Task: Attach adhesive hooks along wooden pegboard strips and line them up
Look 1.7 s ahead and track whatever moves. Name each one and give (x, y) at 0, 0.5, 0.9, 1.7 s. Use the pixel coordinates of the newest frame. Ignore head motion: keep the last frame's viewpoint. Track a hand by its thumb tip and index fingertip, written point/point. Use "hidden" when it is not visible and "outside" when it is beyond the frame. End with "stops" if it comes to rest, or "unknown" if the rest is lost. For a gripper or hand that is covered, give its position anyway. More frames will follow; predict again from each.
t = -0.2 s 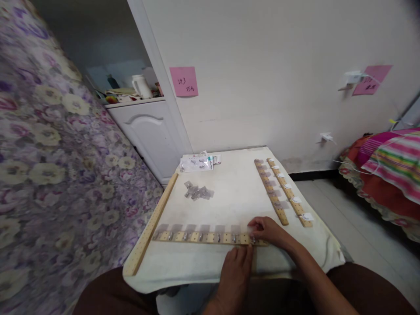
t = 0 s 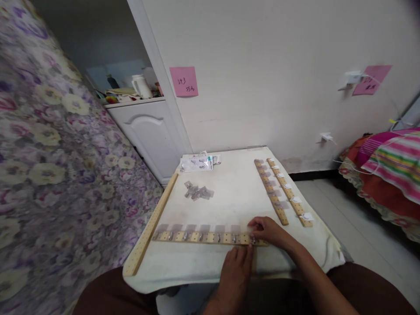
right hand: (254, 236)/(249, 229) (253, 236)/(249, 229) (253, 237)/(249, 227) (264, 250)/(261, 235)

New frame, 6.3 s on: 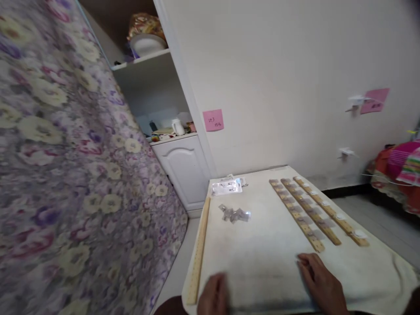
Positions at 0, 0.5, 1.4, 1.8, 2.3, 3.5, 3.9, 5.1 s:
pale wooden pegboard strip: (199, 245) (202, 240) (269, 263) (269, 254) (256, 258) (251, 266) stops
clear adhesive hook: hidden hidden hidden hidden hidden (244, 217) (243, 219) (207, 271)
right hand: (301, 265)/(299, 259) (301, 268)/(297, 262) (323, 264)/(321, 255) (322, 261)/(320, 254) (323, 267)/(322, 257) (250, 218)/(247, 216) (247, 220)/(248, 222) (220, 267)/(213, 272)

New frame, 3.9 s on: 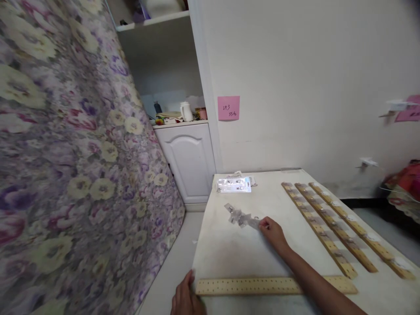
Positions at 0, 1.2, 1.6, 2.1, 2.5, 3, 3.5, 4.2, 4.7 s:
clear adhesive hook: (256, 224) (211, 294) (216, 292) (207, 281) (202, 287) stops
left hand: (189, 292)/(191, 273) (206, 288)/(211, 287) (216, 291)/(212, 280) (196, 296)/(190, 287) (199, 304)/(197, 293) (201, 302)/(202, 296) (202, 301)/(202, 297) (200, 301)/(201, 297) (202, 299)/(205, 297)
right hand: (261, 226)/(261, 228) (233, 287)/(226, 294) (232, 284)/(225, 274) (214, 267)/(209, 266) (208, 274)/(202, 274) stops

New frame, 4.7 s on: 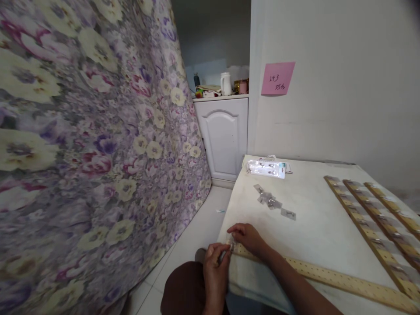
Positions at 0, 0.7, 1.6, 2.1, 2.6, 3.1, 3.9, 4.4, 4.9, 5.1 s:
clear adhesive hook: (288, 214) (288, 214) (288, 214) (288, 214) (288, 214) (287, 211) (287, 232) (278, 257) (277, 261) (275, 263)
left hand: (230, 250)/(231, 249) (231, 251)/(232, 250) (229, 251)/(229, 246) (228, 248)/(226, 243) (227, 246)/(221, 237) (225, 243)/(220, 235) (262, 265)/(259, 257) (284, 263)/(282, 260) (277, 265)/(271, 262) (280, 268)/(269, 256)
right hand: (235, 236)/(228, 234) (234, 244)/(229, 234) (245, 237)/(242, 227) (284, 269)/(280, 260) (282, 262)/(278, 253) (296, 215)/(292, 211) (294, 237)/(294, 238) (289, 266)/(278, 262) (292, 263)/(282, 250) (291, 262)/(285, 260)

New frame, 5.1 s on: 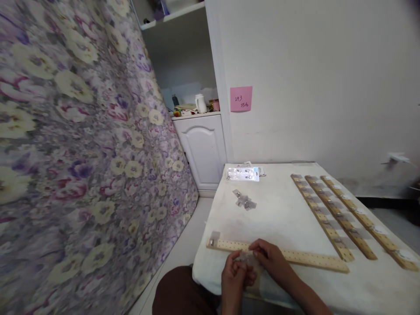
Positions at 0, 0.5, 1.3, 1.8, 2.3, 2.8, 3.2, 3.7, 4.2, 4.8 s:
clear adhesive hook: (245, 258) (243, 257) (228, 241) stops
left hand: (246, 260)/(242, 254) (243, 258)/(241, 254) (223, 263)/(225, 256) (223, 264)/(225, 252) (221, 266)/(224, 251) stops
right hand: (257, 254)/(252, 253) (249, 257)/(245, 250) (230, 236)/(225, 236) (229, 238)/(224, 237) (229, 237)/(223, 237) (228, 237)/(224, 237) (228, 240)/(224, 237) (228, 239)/(224, 236) (227, 243)/(224, 237) (227, 244)/(224, 236)

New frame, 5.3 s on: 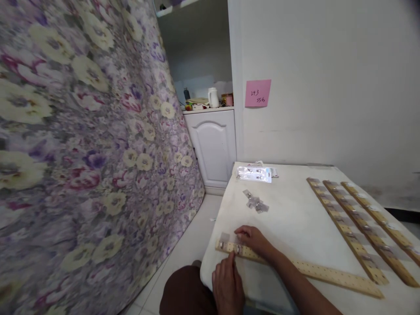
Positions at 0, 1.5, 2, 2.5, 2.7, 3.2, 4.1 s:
clear adhesive hook: hidden (259, 206) (261, 206) (271, 212) (277, 219) (268, 243) (259, 263)
clear adhesive hook: hidden hidden (259, 210) (265, 217) (270, 226) stops
right hand: (239, 236)/(236, 235) (263, 207)/(262, 207) (262, 208)/(264, 206) (272, 215)/(271, 216) (280, 222)/(282, 225) (267, 250)/(273, 253) (267, 263)/(262, 257)

